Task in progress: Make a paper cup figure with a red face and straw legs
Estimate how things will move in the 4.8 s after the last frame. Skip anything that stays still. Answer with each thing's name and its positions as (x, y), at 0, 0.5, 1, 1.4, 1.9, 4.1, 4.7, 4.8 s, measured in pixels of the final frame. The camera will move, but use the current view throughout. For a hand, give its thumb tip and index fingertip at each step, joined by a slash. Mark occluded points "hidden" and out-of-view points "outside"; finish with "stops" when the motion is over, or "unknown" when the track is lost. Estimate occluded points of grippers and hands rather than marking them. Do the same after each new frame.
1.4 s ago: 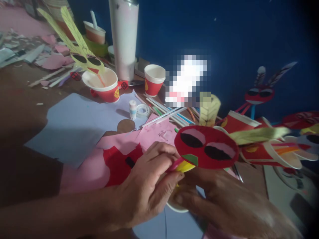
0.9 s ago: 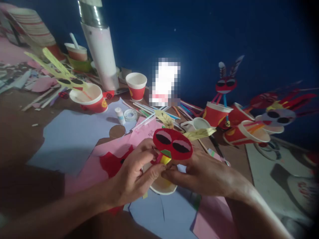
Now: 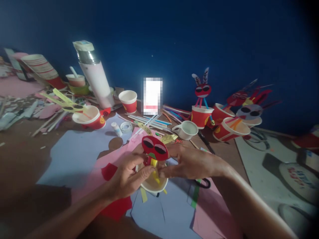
red paper cup figure with red face, yellow ears and straw legs: (153, 169) (149, 162) (141, 152) (141, 153) (143, 154) (144, 150) stops
left hand: (151, 165)/(152, 168) (148, 157)/(151, 159) (139, 142)/(135, 152) (140, 149)/(136, 158) (133, 148)/(137, 137) (129, 159)/(131, 165) (132, 158)/(132, 160) (132, 156)/(132, 157)
right hand: (160, 175)/(158, 173) (165, 190)/(171, 184) (156, 162)/(157, 169) (160, 165)/(155, 167) (155, 162)/(157, 168) (160, 154)/(166, 162) (159, 153)/(162, 161) (159, 153)/(162, 162)

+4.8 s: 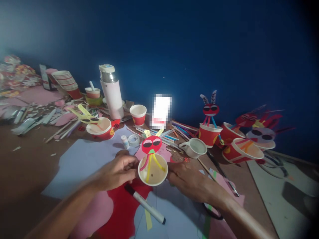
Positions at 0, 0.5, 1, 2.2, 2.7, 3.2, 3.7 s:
red paper cup figure with red face, yellow ears and straw legs: (153, 166) (151, 169) (152, 172) (148, 172) (147, 169) (150, 167) (152, 162)
left hand: (140, 172)/(140, 174) (142, 175)/(143, 178) (144, 178)/(136, 184) (145, 172)/(137, 178) (145, 167)/(137, 170) (143, 166)/(144, 169) (142, 177)/(146, 155)
right hand: (167, 172)/(170, 182) (168, 178)/(173, 183) (167, 177)/(170, 183) (164, 176)/(169, 182) (161, 174)/(166, 180) (161, 174)/(168, 181) (166, 170)/(167, 177)

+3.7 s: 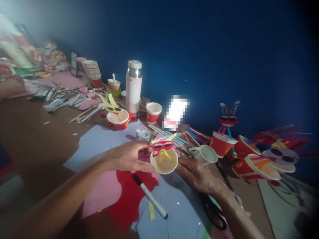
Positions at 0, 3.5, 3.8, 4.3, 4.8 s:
red paper cup figure with red face, yellow ears and straw legs: (164, 158) (181, 172) (173, 172) stops
right hand: (176, 168)/(176, 175) (188, 166)/(188, 171) (188, 167)/(189, 172) (185, 166)/(178, 166) (183, 166)/(176, 167)

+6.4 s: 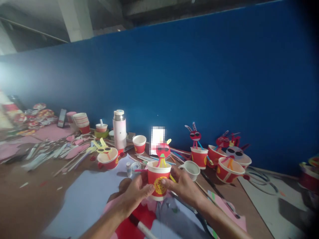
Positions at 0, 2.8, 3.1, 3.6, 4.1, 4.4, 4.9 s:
red paper cup figure with red face, yellow ears and straw legs: (159, 174) (158, 189) (158, 190) (158, 191) (157, 190) (157, 191) (157, 193)
left hand: (155, 183)/(160, 171) (143, 183)/(147, 183) (145, 189)/(144, 188) (146, 190)/(146, 186) (148, 192)/(146, 191) (148, 191)/(145, 190) (146, 189)/(145, 192)
right hand: (162, 181)/(158, 169) (163, 208)/(157, 181) (163, 213)/(157, 182) (164, 212)/(155, 183) (164, 208)/(155, 184) (160, 213)/(157, 185) (161, 215)/(158, 185)

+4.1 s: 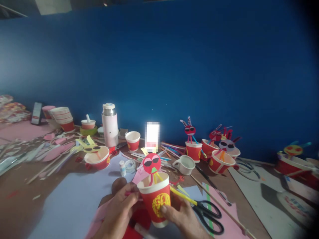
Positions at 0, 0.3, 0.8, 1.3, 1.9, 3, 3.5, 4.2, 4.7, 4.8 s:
red paper cup figure with red face, yellow ears and straw legs: (155, 191) (155, 191) (156, 193) (156, 195) (158, 193) (151, 199) (149, 203) (143, 214) stops
left hand: (145, 193)/(144, 193) (146, 192)/(142, 191) (142, 190)/(142, 193) (145, 194)/(140, 199) (144, 191)/(145, 193) (144, 201)/(137, 174) (142, 194)/(145, 182) (139, 191)/(142, 192) (140, 189)/(146, 191) (140, 188)/(144, 193)
right hand: (165, 210)/(153, 183) (160, 216)/(155, 184) (161, 218)/(156, 184) (157, 221)/(152, 192) (158, 218)/(154, 184) (155, 232)/(152, 192) (155, 232)/(150, 189) outside/(140, 208) outside/(140, 202) outside/(141, 201)

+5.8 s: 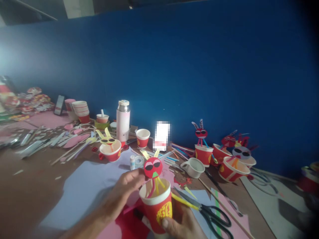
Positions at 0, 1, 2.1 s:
red paper cup figure with red face, yellow ears and straw legs: (157, 198) (163, 186) (156, 184)
left hand: (144, 175)/(150, 173) (156, 186)/(152, 187) (154, 186)/(154, 170)
right hand: (166, 223)/(155, 186) (170, 209)/(165, 179) (174, 205)/(170, 177)

